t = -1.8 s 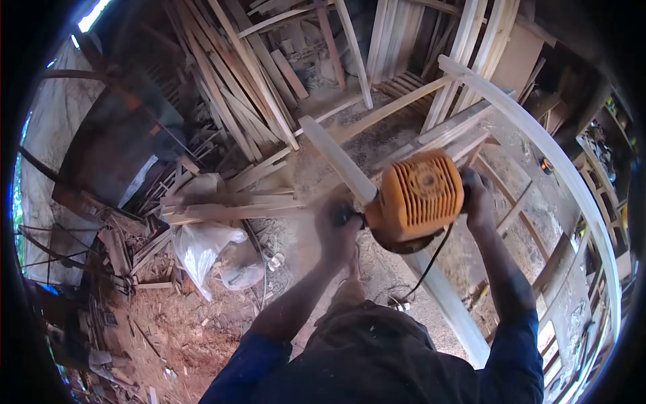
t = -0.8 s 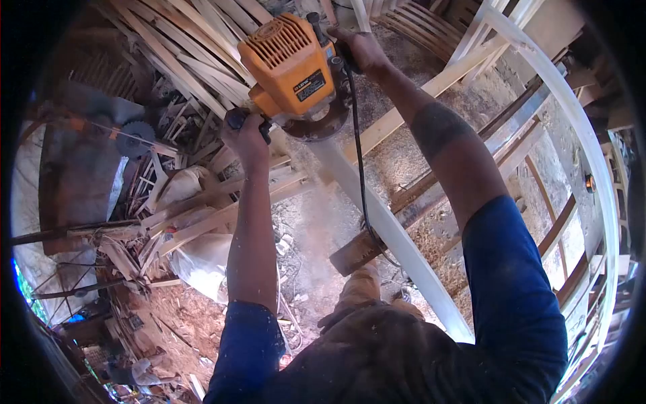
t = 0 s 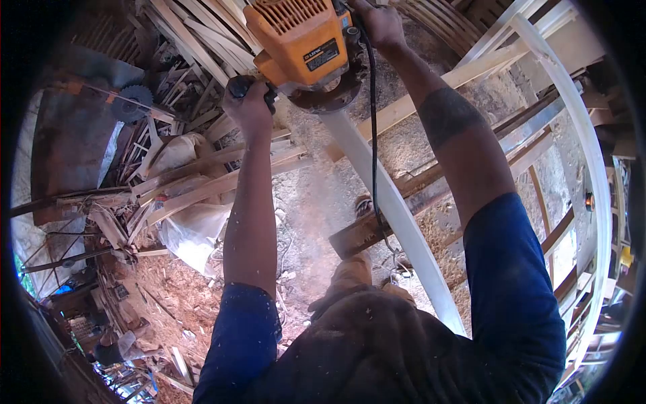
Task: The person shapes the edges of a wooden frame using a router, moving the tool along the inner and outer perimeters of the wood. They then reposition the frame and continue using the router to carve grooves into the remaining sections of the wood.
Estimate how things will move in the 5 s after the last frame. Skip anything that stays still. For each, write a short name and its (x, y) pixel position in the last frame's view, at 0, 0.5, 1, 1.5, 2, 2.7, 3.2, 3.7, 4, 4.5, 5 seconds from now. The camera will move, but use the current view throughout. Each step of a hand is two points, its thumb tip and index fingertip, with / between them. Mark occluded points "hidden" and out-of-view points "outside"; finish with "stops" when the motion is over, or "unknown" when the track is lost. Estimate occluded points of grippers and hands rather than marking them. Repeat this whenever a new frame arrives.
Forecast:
orange electric router: (304, 48) (303, 52) (311, 62) (328, 75) (353, 105) (431, 220) (468, 300) (489, 351) (495, 377) (497, 400) outside
left hand: (260, 83)/(255, 84) (261, 89)/(258, 85) (267, 98)/(262, 98) (282, 119)/(271, 111) (298, 144)/(291, 142) (371, 261)/(365, 256) (414, 328)/(409, 327) (448, 374)/(444, 370) (458, 393)/(455, 391) outside outside
right hand: (349, 11)/(358, 15) (353, 10)/(360, 22) (368, 24)/(366, 20) (385, 43)/(381, 27) (417, 69)/(418, 65) (492, 183)/(493, 178) (519, 262)/(523, 259) (528, 328)/(535, 322) (523, 360)/(532, 357) (521, 386)/(527, 383) (520, 402)/(522, 401)

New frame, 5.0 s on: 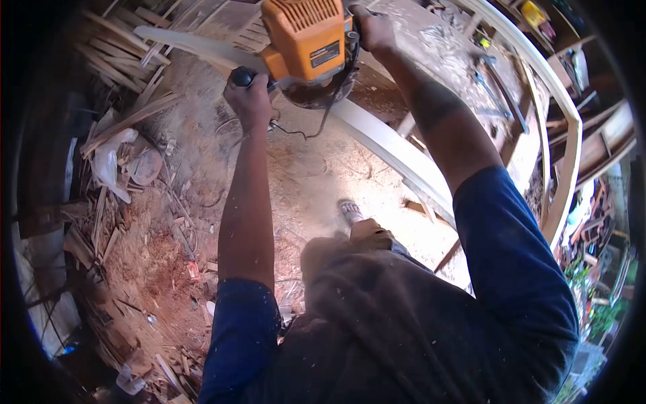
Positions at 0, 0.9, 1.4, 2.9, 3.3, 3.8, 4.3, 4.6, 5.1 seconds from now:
orange electric router: (308, 45) (490, 183) (529, 235) (553, 283) (556, 283) (568, 255) (584, 209) (587, 184) (591, 149)
left hand: (261, 72)/(258, 75) (456, 196)/(450, 197) (509, 255)/(508, 254) (539, 298)/(538, 298) (538, 293)/(538, 293) (554, 263)/(554, 256) (577, 209)/(574, 210) (581, 184)/(580, 182) (583, 142)/(582, 141)
right hand: (355, 19)/(352, 15) (523, 163)/(526, 154) (554, 216)/(549, 207) (572, 269)/(565, 263) (576, 275)/(568, 269) (583, 252)/(577, 248) (595, 206)/(589, 202) (598, 183)/(592, 182) (601, 154)/(596, 154)

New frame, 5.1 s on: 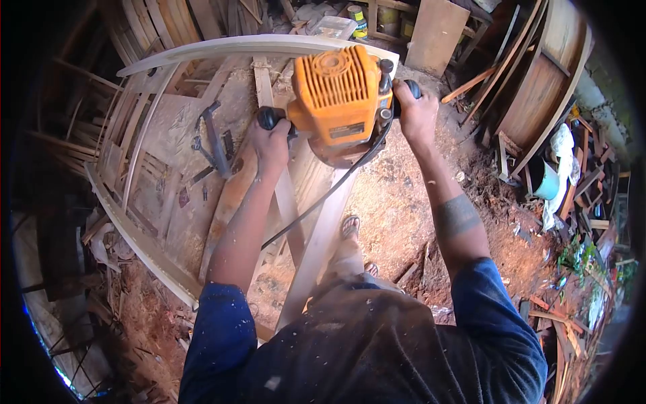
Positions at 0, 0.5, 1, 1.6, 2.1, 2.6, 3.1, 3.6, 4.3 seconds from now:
orange electric router: (341, 103) (364, 60) (374, 41) (378, 36) (377, 37) (382, 31) (380, 36) (381, 29) (376, 37)
left hand: (285, 120)/(286, 119) (307, 69)/(306, 68) (319, 45)/(319, 50) (327, 33)/(326, 36) (330, 34)/(331, 38) (334, 34)/(330, 32) (330, 30)/(331, 34) (334, 31)/(333, 31) (326, 40)/(320, 37)
right hand: (395, 85)/(398, 93) (414, 48)/(414, 50) (416, 37)/(413, 28) (422, 31)/(418, 20) (426, 30)/(420, 20) (426, 22)/(422, 20) (424, 31)/(420, 21) (426, 28)/(425, 22) (424, 34)/(426, 37)

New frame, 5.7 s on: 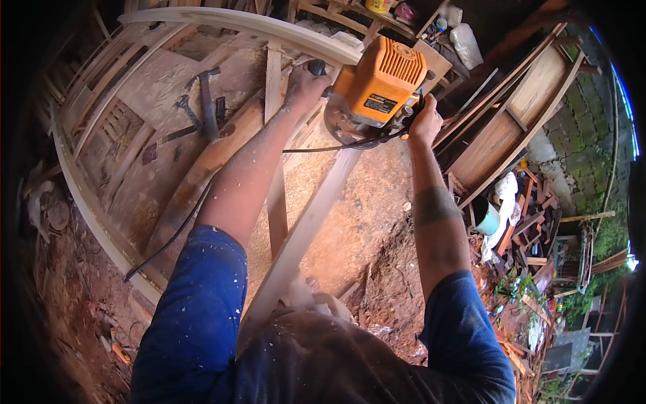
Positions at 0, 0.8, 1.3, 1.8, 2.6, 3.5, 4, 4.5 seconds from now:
orange electric router: (378, 89) (360, 122) (349, 140) (329, 180) (276, 264) (270, 259) (264, 272) (336, 161)
left hand: (329, 79)/(323, 76) (297, 112)/(293, 117) (280, 134)/(275, 140) (252, 175)/(249, 175) (206, 254)/(207, 252) (136, 357)/(134, 350) (195, 278)/(192, 261) (276, 150)/(271, 154)
right hand: (430, 96)/(420, 104) (422, 128)/(406, 136) (415, 145)/(402, 153) (398, 186)/(387, 188) (353, 273)/(350, 261) (343, 280)/(343, 260) (335, 281)/(337, 277) (407, 167)/(401, 169)

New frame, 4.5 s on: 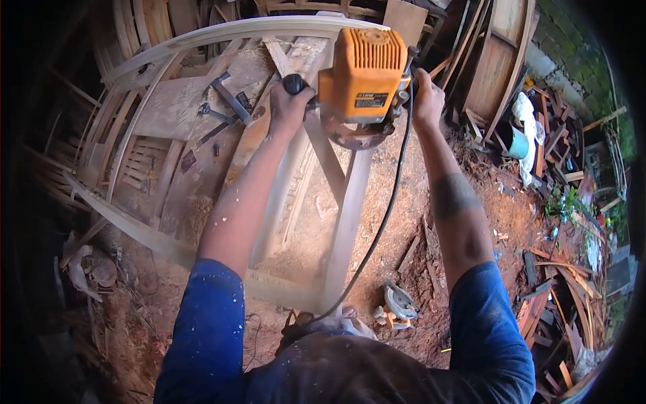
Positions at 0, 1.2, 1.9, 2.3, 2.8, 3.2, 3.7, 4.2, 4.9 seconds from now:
orange electric router: (363, 85) (351, 154) (338, 212) (330, 242) (326, 267) (321, 285) (314, 297) (319, 307) (323, 301)
left hand: (313, 90)/(310, 96) (285, 173)/(282, 180) (271, 228)/(270, 230) (265, 260)/(264, 263) (261, 283)/(260, 286) (256, 299)/(257, 299) (258, 304)/(259, 305) (258, 310)/(254, 304) (264, 300)/(253, 295)
right hand: (420, 72)/(416, 81) (411, 132)/(407, 135) (410, 188)/(402, 189) (406, 220)/(399, 211) (399, 246)/(394, 227) (394, 267)/(387, 249) (390, 289)/(382, 275) (394, 283)/(382, 297) (389, 262)/(379, 265)

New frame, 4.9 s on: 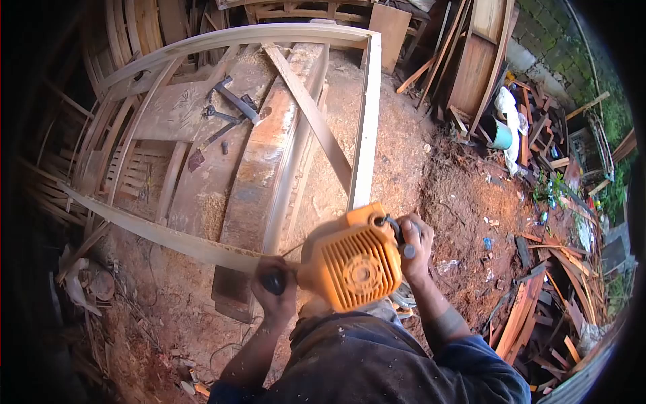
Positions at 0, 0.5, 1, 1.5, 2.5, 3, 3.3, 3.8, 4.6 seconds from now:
orange electric router: (351, 265) (367, 106) (370, 62) (369, 44) (371, 24) (371, 27) (370, 38) (370, 62) (368, 101)
left hand: (294, 273)/(284, 269) (315, 121)/(312, 119) (329, 69)/(329, 72) (332, 42)/(332, 45) (343, 17)/(343, 18) (343, 23)/(340, 27) (337, 38)/(336, 41) (330, 67)/(327, 72) (320, 96)/(314, 95)
right hand: (405, 222)/(396, 229) (408, 85)/(401, 97) (401, 51)/(398, 50) (402, 34)/(397, 30) (399, 8)/(396, 17) (398, 18)/(396, 15) (399, 31)/(395, 25) (402, 54)/(397, 45) (407, 65)/(401, 81)

